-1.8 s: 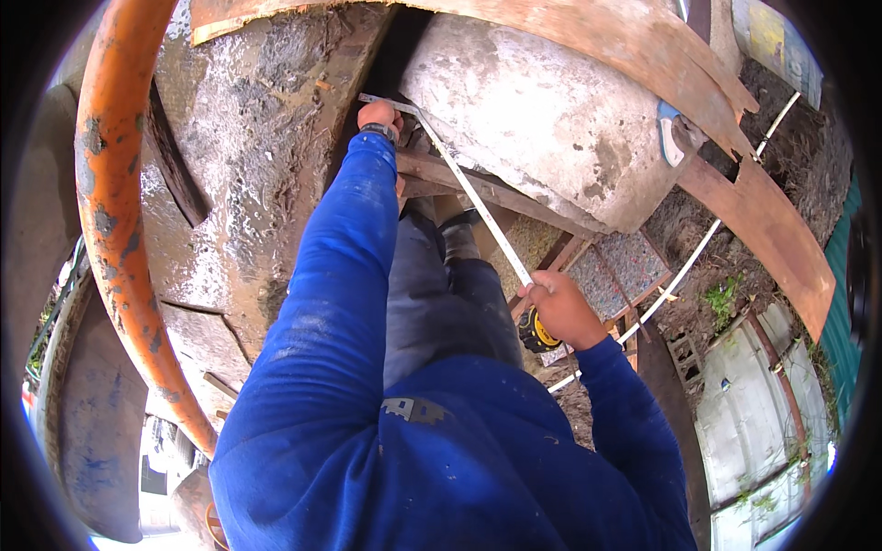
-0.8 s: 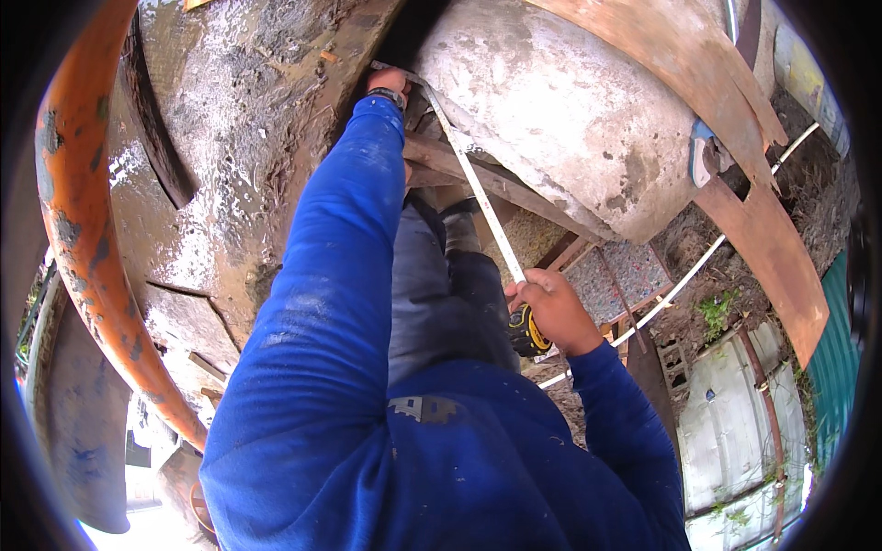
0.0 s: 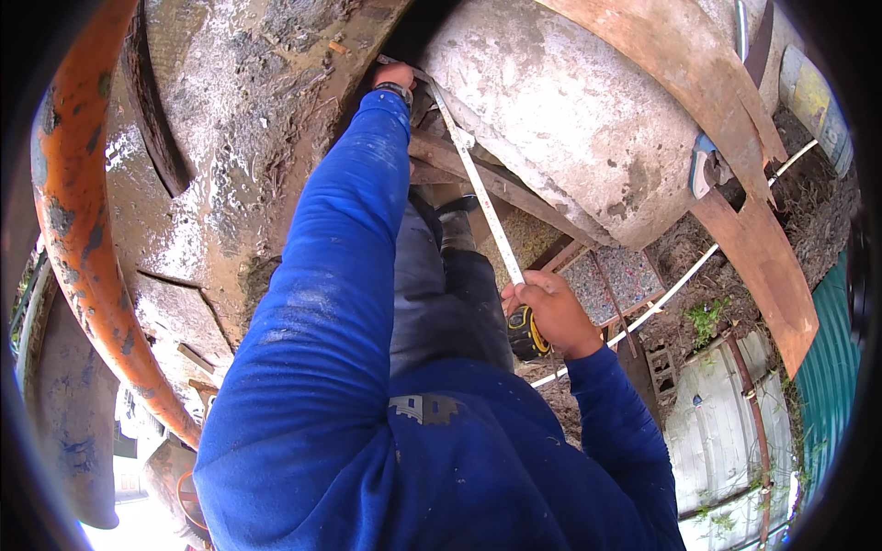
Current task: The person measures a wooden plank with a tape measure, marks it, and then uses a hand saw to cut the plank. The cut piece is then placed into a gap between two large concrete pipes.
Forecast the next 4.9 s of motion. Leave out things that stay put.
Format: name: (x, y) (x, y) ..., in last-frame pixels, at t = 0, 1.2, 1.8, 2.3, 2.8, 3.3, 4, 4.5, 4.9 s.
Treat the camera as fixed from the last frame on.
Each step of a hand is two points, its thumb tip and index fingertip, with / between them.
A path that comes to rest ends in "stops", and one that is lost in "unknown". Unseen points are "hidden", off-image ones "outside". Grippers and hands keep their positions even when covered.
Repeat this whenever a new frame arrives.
yellow and black tape measure: (526, 332) (529, 353) (590, 352) (622, 346) (585, 349) (573, 356) (518, 338) (485, 330) (509, 305)
left hand: (399, 71)/(405, 68) (390, 86)/(386, 83) (594, 260)/(588, 259) (654, 311)/(653, 307) (635, 303)/(631, 320) (634, 294)/(625, 318) (591, 335)/(553, 342) (546, 329)/(524, 330) (488, 311)/(482, 296)
right hand: (521, 288)/(506, 298) (544, 342)/(533, 346) (594, 328)/(580, 331) (644, 327)/(629, 328) (622, 333)/(602, 308) (600, 364)/(577, 333) (607, 345)/(584, 336) (574, 321)/(561, 323) (596, 306)/(577, 312)

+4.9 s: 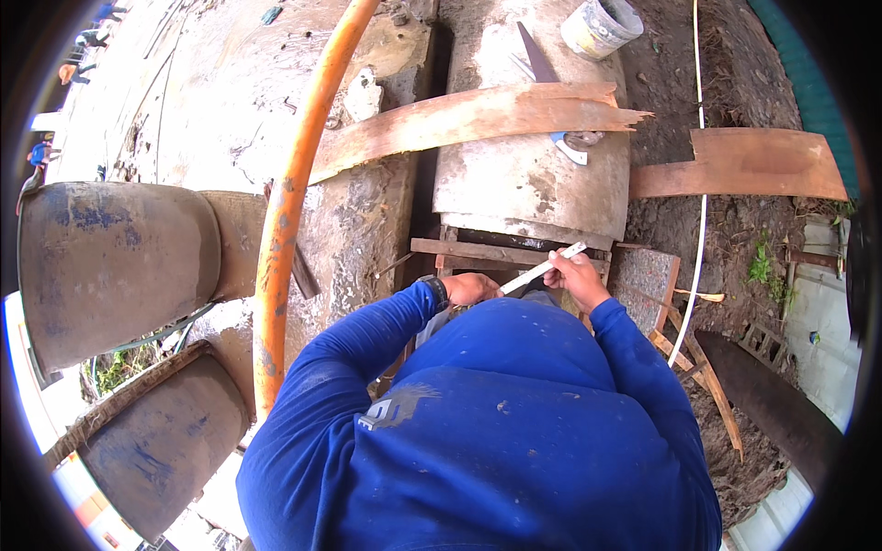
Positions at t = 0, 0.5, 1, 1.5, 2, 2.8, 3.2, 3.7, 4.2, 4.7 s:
yellow and black tape measure: (507, 287) (504, 277) (490, 273) (550, 266) (663, 307) (715, 232) (735, 195) (746, 120) (591, 61) (497, 91)
left hand: (499, 298)/(500, 301) (493, 290)/(487, 298) (482, 283)/(475, 292) (548, 222)/(558, 233) (508, 205)/(517, 215) (465, 189)/(480, 199) (501, 198)/(516, 210) (473, 302)/(478, 304) (479, 310)/(480, 311) (494, 323)/(498, 323)
right hand: (552, 252)/(550, 267) (555, 257)/(555, 270) (559, 265)/(561, 274) (540, 235)/(533, 211) (636, 281)/(640, 286) (722, 228)/(726, 227) (736, 207)/(742, 193) (726, 109)/(735, 105) (554, 68)/(562, 55) (467, 103)/(471, 89)

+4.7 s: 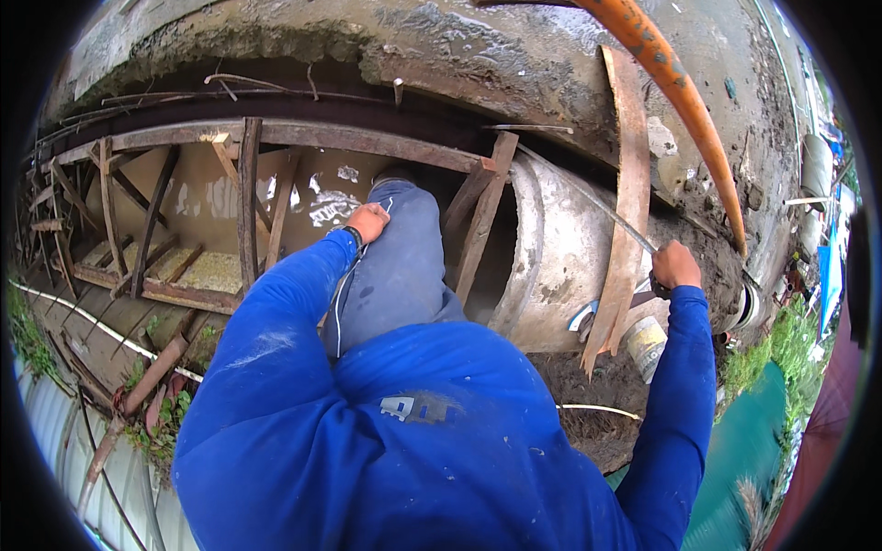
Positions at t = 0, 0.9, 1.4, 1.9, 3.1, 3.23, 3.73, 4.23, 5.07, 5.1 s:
yellow and black tape measure: (660, 282) (642, 242) (640, 240) (642, 240) (568, 356) (569, 382) (465, 437) (411, 456) (469, 425) (465, 428)
left hand: (387, 216)/(384, 219) (378, 226)/(376, 228) (377, 225)/(375, 228) (379, 223)/(375, 229) (501, 170)/(493, 170) (499, 183)/(489, 180) (512, 168)/(506, 165) (513, 274)/(506, 264) (489, 405)/(491, 402) (485, 402)/(488, 400)
right hand: (659, 256)/(663, 259) (637, 216)/(643, 220) (639, 212)/(643, 216) (639, 210)/(645, 218) (562, 373)/(556, 369) (562, 397)/(556, 394) (470, 438)/(460, 437) (430, 447)/(418, 445) (488, 416)/(474, 413) (485, 417)/(470, 414)

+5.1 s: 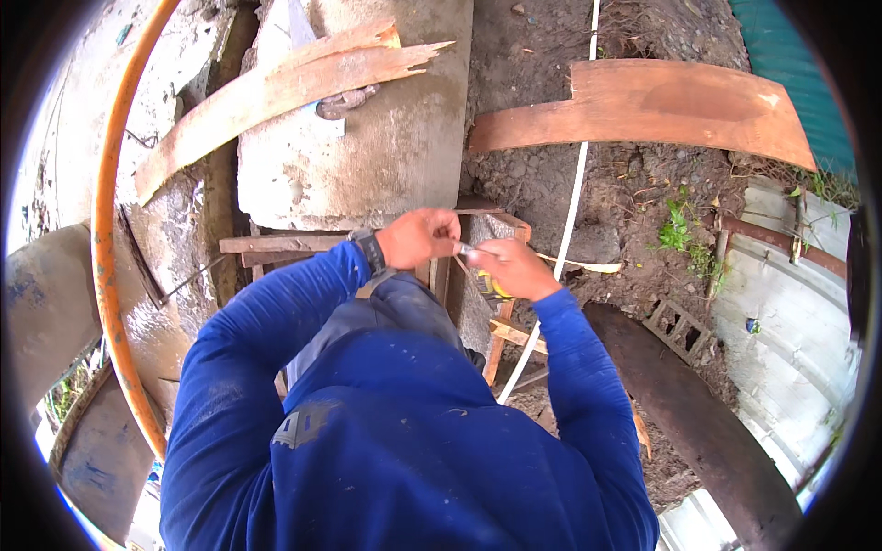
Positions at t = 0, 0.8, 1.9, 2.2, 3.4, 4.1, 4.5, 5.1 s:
yellow and black tape measure: (493, 282) (644, 192) (634, 139) (642, 148) (616, 195) (627, 272) (540, 180) outside
left hand: (452, 251)/(451, 245) (385, 157)/(385, 149) (378, 167)/(382, 157) (377, 166)/(382, 156) (379, 164)/(381, 154) (387, 159)/(386, 151) (388, 162)/(389, 153) (391, 171)/(390, 161)
right hand: (471, 257)/(480, 265) (634, 182)/(643, 190) (620, 124)/(632, 128) (631, 136)/(644, 139) (611, 185)/(618, 194) (635, 232)/(637, 246) (545, 140)/(536, 153) outside

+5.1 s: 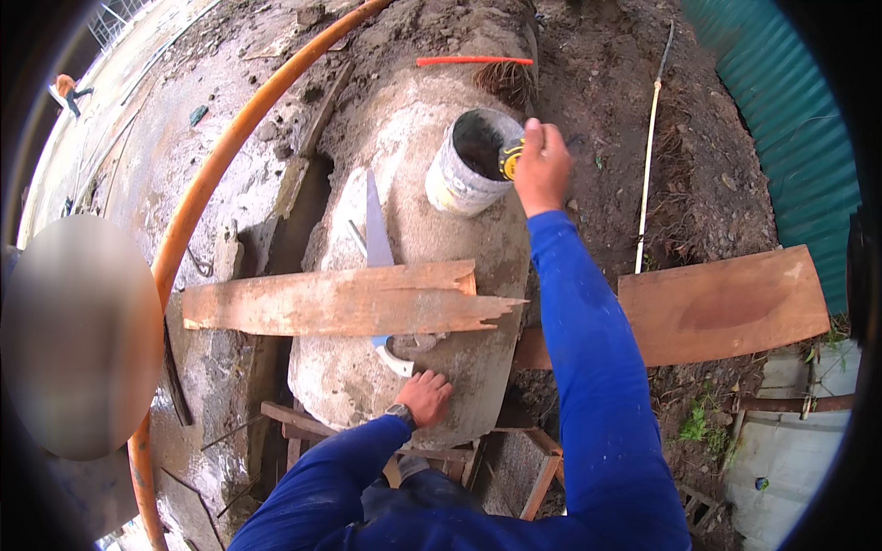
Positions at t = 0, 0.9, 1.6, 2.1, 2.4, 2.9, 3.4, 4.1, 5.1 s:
notched reddish-brown plywood plank: (689, 314) (683, 311) (674, 317) (672, 341) (648, 368) (520, 438) (413, 438) (393, 418) (390, 432)
left hand: (443, 404)/(443, 394) (432, 401)/(432, 395) (427, 396)/(429, 390) (432, 386)/(430, 378) (423, 417)/(415, 400) (311, 459)/(304, 447) (206, 425)/(215, 416) (201, 386)/(208, 367) (187, 399)/(201, 394)
right hand: (528, 125)/(527, 138) (646, 349)/(651, 347) (663, 344)/(664, 342) (698, 375)/(699, 370) (693, 402)/(694, 391) (590, 469)/(597, 453) (553, 456)/(548, 458) (532, 475)/(524, 479) (517, 469)/(512, 471)

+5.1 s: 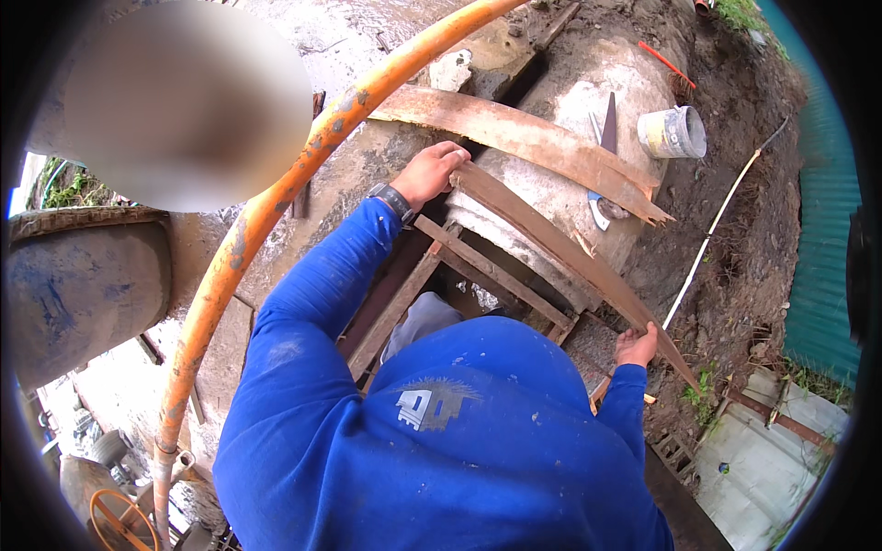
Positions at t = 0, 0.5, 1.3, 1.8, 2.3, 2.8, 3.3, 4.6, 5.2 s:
notched reddish-brown plywood plank: (586, 264) (588, 252) (621, 263) (637, 263) (648, 272) (636, 300) (607, 288) (630, 271) (653, 250)
hand saw with blue and white handle: (608, 138) (608, 138) (608, 138) (608, 138) (608, 138) (608, 138) (611, 144) (711, 260) (733, 298)
left hand: (463, 155)/(470, 160) (472, 143)/(474, 144) (573, 226)/(587, 199) (573, 184)/(569, 168) (577, 167)/(575, 151) (516, 215)/(519, 208) (505, 227)/(515, 214) (538, 171)/(537, 167) (580, 149)/(584, 132)
right hand: (653, 322)/(643, 327) (659, 315)/(650, 319) (667, 290)/(654, 294) (668, 288)/(660, 289) (671, 288)/(681, 285) (632, 328)/(638, 317) (589, 219)/(586, 213) (727, 289)/(730, 283) (685, 358)/(700, 341)

